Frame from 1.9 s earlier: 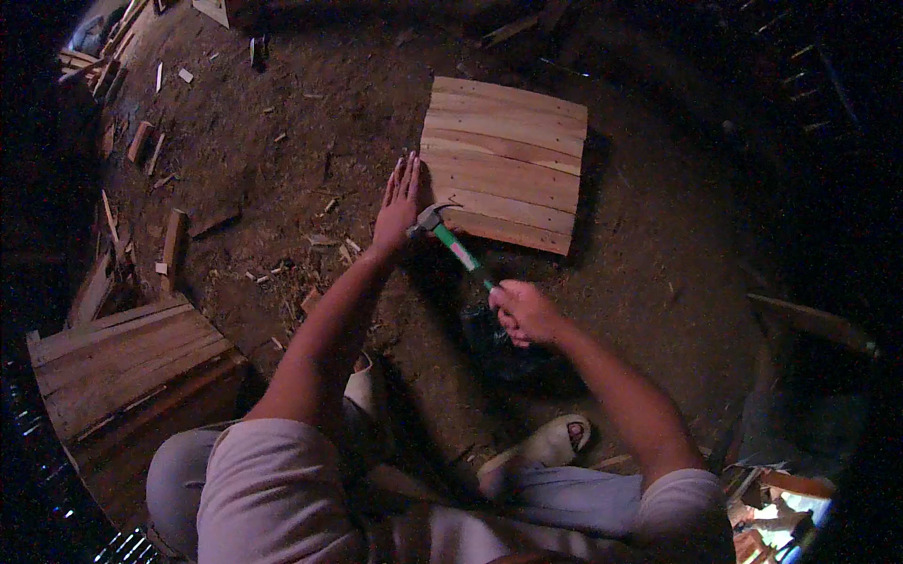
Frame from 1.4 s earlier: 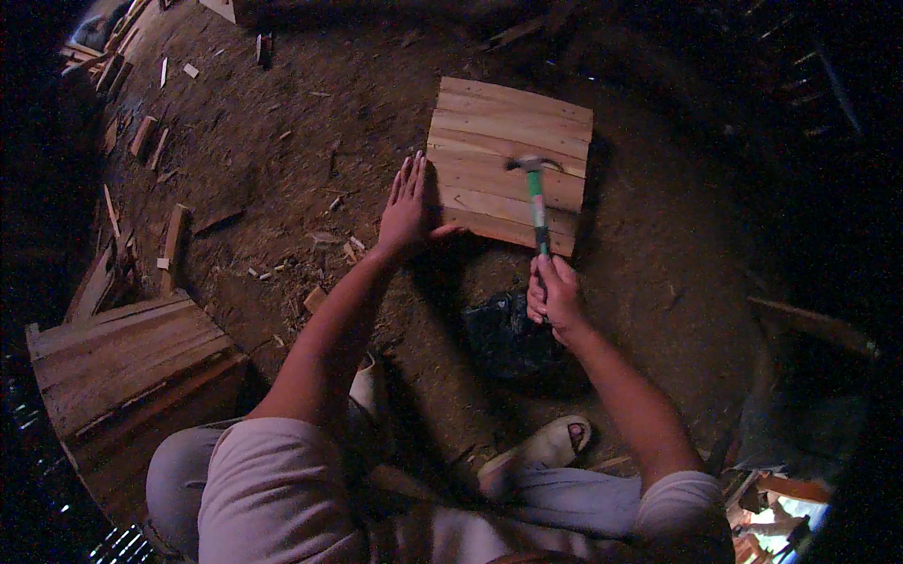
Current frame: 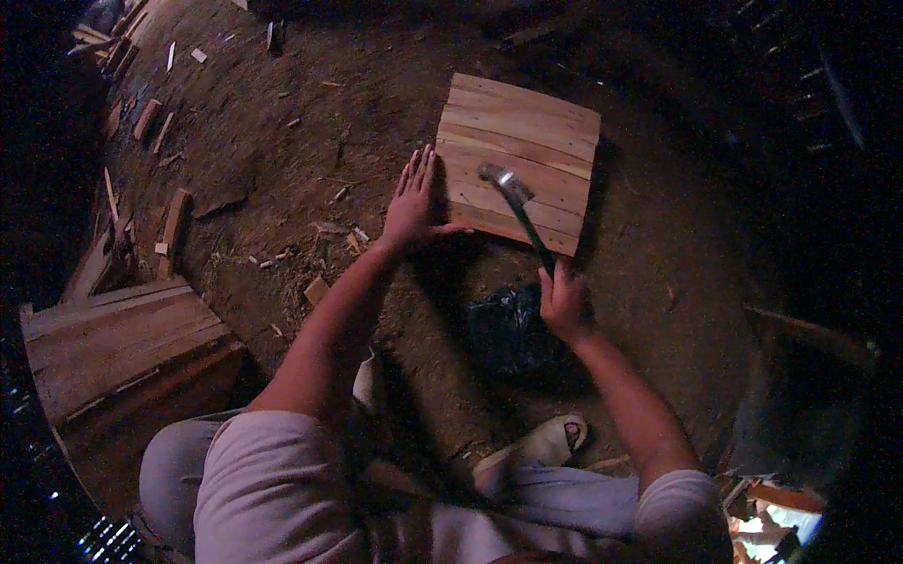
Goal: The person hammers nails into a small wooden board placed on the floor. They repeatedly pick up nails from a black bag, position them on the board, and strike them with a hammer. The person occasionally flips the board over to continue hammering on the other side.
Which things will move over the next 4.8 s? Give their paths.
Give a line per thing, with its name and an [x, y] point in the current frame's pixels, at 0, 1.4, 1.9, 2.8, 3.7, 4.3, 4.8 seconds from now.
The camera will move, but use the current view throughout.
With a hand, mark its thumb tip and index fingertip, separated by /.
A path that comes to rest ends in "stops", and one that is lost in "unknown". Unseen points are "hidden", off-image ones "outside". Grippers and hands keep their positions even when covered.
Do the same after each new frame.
green-handled claw hammer: [525, 223] [496, 223] [513, 223] [552, 199] [733, 213] [793, 221] [799, 267]
small slatted wooden board: [515, 162] [513, 161] [519, 161] [519, 167] [553, 156] [546, 151] [578, 166]
left hand: [464, 227]/[430, 153] [429, 193]/[431, 154] [446, 207]/[430, 155] [464, 222]/[437, 162] [495, 198]/[516, 163] [465, 101]/[464, 101] [530, 141]/[509, 93]
right hand: [543, 271]/[548, 262] [528, 270]/[535, 254] [530, 267]/[537, 255] [581, 257]/[587, 251] [723, 262]/[709, 282] [779, 257]/[766, 273] [798, 320]/[789, 341]

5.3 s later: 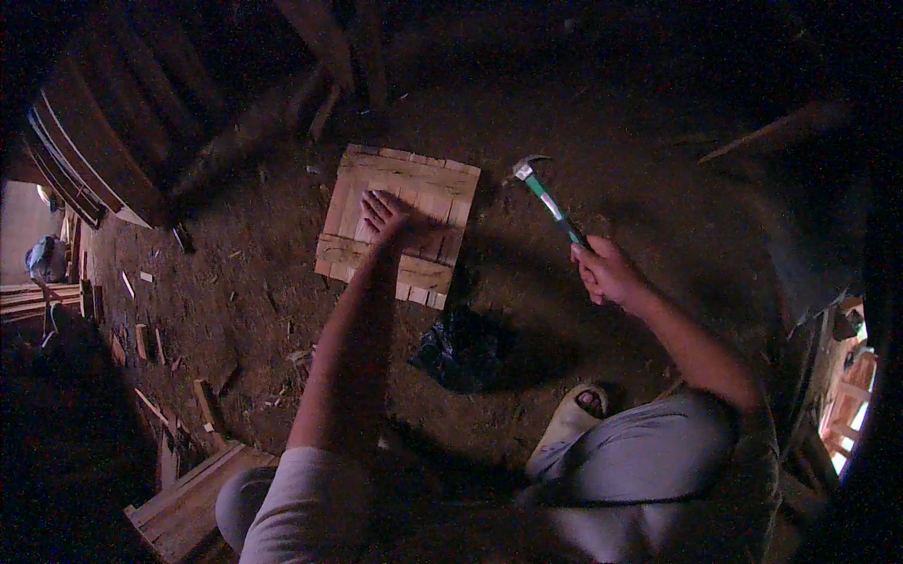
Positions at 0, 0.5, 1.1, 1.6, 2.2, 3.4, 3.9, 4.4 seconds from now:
green-handled claw hammer: [556, 213] [506, 199] [513, 206] [502, 162] [497, 220] [478, 200] [519, 190] [603, 263]
small slatted wooden board: [399, 223] [393, 209] [394, 222] [378, 233] [405, 253] [401, 253] [401, 253] [447, 244]
left hand: [440, 227]/[373, 193] [414, 233]/[370, 196] [365, 216]/[339, 202] [354, 230]/[328, 215] [426, 271]/[357, 259] unknown
right hand: [576, 249]/[579, 262] [530, 236]/[537, 244] [537, 243]/[539, 253] [500, 194]/[505, 204] [500, 250]/[498, 260] [477, 253]/[491, 239] [513, 234]/[529, 225] [627, 308]/[627, 307]

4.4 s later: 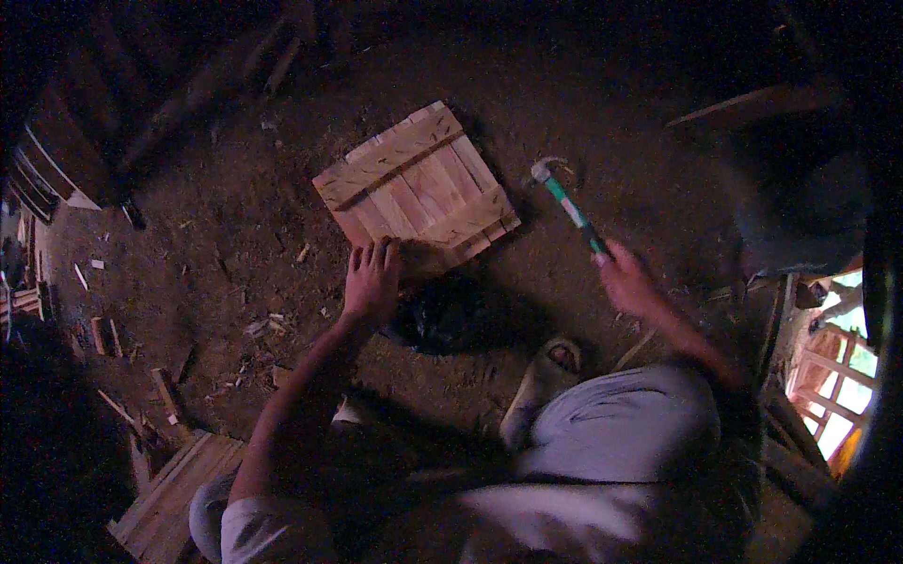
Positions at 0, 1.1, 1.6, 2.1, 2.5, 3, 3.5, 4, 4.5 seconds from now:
green-handled claw hammer: [574, 213] [546, 205] [534, 197] [518, 212] [523, 211] [519, 215] [526, 209] [514, 218] [547, 221]
right hand: [600, 257]/[599, 256] [544, 255]/[545, 245] [549, 240]/[554, 231] [544, 247]/[549, 236] [542, 244]/[548, 232] [540, 252]/[547, 240] [542, 252]/[540, 255] [537, 255]/[543, 248] [542, 259]/[552, 247]

